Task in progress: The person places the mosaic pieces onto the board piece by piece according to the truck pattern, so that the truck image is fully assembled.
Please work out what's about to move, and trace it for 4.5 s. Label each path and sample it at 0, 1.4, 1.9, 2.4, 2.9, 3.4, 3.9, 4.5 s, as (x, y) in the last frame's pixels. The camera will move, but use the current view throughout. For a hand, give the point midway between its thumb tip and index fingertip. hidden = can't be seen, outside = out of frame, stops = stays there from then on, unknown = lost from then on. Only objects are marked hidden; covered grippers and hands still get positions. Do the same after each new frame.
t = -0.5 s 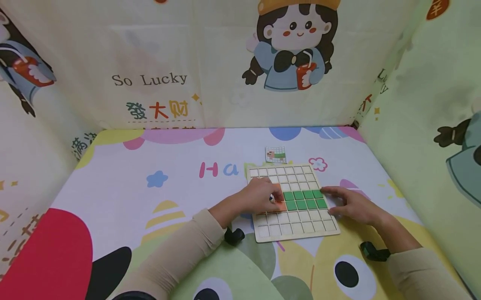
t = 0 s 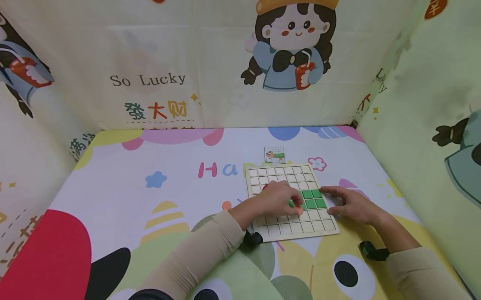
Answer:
round orange mosaic piece: (299, 211) (315, 215) stops
left hand: (303, 212) (318, 217) (322, 217) (321, 217) (314, 211) (283, 197) (255, 189) (229, 193)

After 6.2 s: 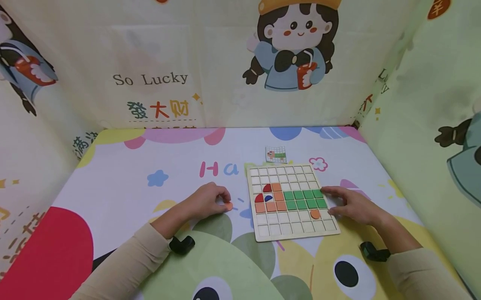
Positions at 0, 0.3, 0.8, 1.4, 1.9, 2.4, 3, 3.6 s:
round orange mosaic piece: (228, 206) (230, 208) (243, 212) (261, 215) (270, 217) stops
left hand: (228, 208) (230, 210) (244, 213) (263, 217) (273, 218) stops

